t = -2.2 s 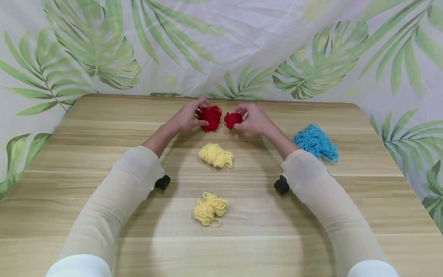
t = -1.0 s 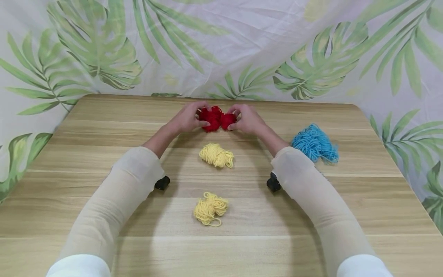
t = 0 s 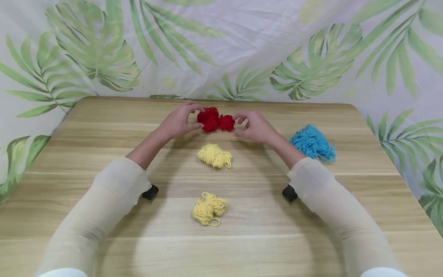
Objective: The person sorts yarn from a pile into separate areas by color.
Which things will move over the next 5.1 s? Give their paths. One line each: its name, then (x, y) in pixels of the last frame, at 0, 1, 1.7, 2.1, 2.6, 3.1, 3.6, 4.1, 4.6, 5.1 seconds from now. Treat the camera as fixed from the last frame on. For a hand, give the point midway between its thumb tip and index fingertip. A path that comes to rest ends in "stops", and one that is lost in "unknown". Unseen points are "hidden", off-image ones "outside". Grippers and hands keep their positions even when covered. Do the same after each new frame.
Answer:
oblong yellow yarn bundle: (215, 156) (215, 156) (215, 156) (214, 156) (208, 152) (197, 149) (187, 147) (176, 145) (161, 146) (142, 147)
left hand: (196, 120) (209, 146) (207, 156) (206, 154) (199, 150) (187, 146) (177, 144) (167, 143) (153, 145) (133, 146)
right hand: (225, 127) (231, 140) (232, 145) (232, 146) (231, 147) (228, 149) (224, 152) (221, 155) (219, 157) (217, 159)

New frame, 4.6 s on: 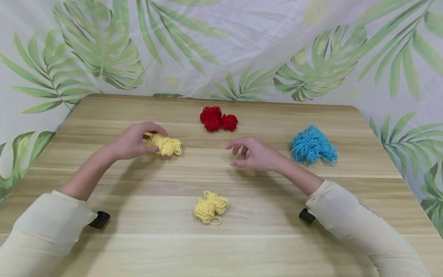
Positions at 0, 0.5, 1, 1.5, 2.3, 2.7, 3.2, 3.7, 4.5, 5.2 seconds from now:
oblong yellow yarn bundle: (164, 145) (144, 145) (130, 145) (124, 145) stops
loose yellow yarn bundle with loop: (210, 207) (210, 207) (210, 207) (210, 207) (210, 207) (210, 207) (210, 208) (211, 208) (210, 199) (206, 186)
left hand: (156, 143) (136, 144) (121, 144) (115, 145) stops
right hand: (221, 157) (219, 158) (217, 161) (212, 168) (207, 182) (205, 189) (204, 203) (206, 202) (207, 192) (203, 180)

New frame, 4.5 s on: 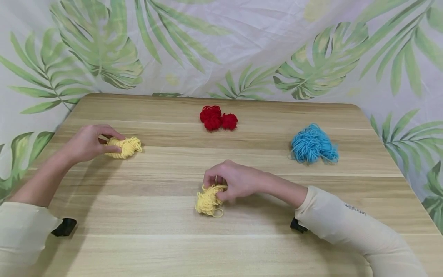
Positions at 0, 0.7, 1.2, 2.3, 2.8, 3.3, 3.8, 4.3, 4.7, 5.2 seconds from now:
loose yellow yarn bundle with loop: (210, 199) (206, 186) (201, 178) (193, 170) (184, 168) (175, 169) (168, 167) (163, 164) (158, 161) (151, 158)
right hand: (207, 192) (203, 180) (201, 171) (191, 163) (183, 161) (173, 161) (167, 159) (161, 156) (157, 153) (151, 152)

